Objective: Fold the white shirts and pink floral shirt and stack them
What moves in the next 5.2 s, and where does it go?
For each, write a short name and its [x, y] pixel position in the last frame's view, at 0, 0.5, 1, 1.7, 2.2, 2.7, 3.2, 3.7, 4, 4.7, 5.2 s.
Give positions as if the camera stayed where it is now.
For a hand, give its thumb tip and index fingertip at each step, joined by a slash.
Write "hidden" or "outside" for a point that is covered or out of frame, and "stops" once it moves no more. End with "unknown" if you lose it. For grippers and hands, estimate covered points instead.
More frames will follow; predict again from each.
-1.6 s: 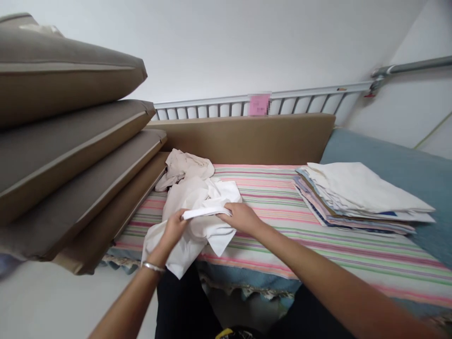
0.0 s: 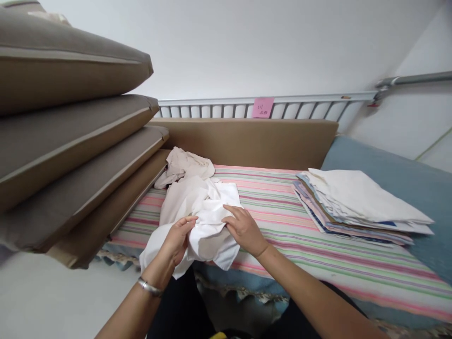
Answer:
white short-sleeved collared shirt: [199, 218] [203, 222] [206, 218] [205, 221] [204, 218] [197, 219] [210, 228] stops
left hand: [199, 221]/[197, 218] [201, 227]/[200, 221] [202, 219]/[208, 215] [199, 211]/[203, 209] [207, 207]/[209, 209] [204, 235]/[209, 232] [182, 245]/[177, 233] [188, 276]/[184, 260] [211, 287]/[210, 266] [173, 261]/[175, 258] [193, 235]/[191, 223]
right hand: [228, 223]/[221, 222] [230, 221]/[229, 222] [226, 223]/[223, 221] [231, 231]/[225, 220] [232, 215]/[228, 209] [236, 222]/[222, 216] [258, 200]/[253, 197] [282, 244]/[281, 244] [276, 244]/[268, 246] [272, 239]/[271, 238] [268, 236]/[265, 237]

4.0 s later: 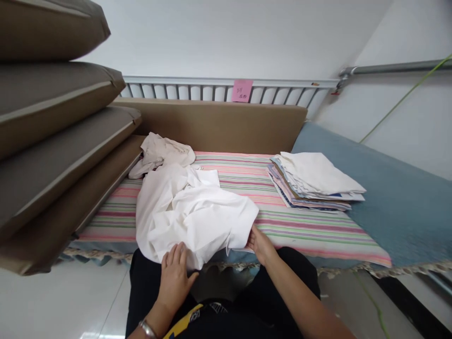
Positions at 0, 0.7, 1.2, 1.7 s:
left hand: [191, 268]/[189, 250] [150, 252]/[152, 247] [169, 223]/[167, 211] [156, 207]/[155, 206]
right hand: [250, 222]/[243, 225] [246, 218]/[245, 218] [242, 216]/[240, 217] [235, 236]/[225, 224]

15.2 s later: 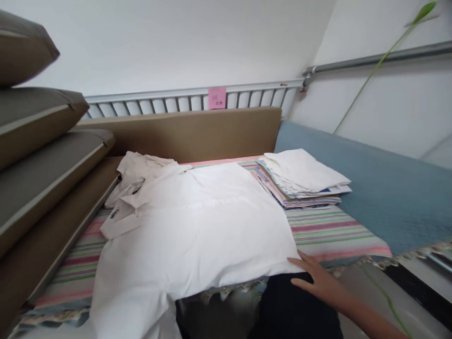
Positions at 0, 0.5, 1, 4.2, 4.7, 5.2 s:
white short-sleeved collared shirt: [198, 229] [200, 232] [204, 207] [195, 218] stops
right hand: [292, 276]/[288, 258] [300, 260]/[296, 261] [269, 199]/[272, 203] unknown

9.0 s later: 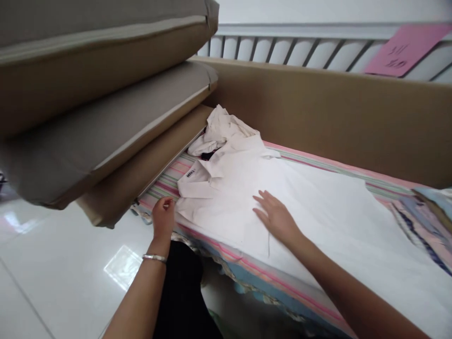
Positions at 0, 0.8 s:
left hand: [175, 202]/[176, 200] [224, 223]/[227, 209]
right hand: [258, 210]/[255, 199] [252, 233]/[253, 213]

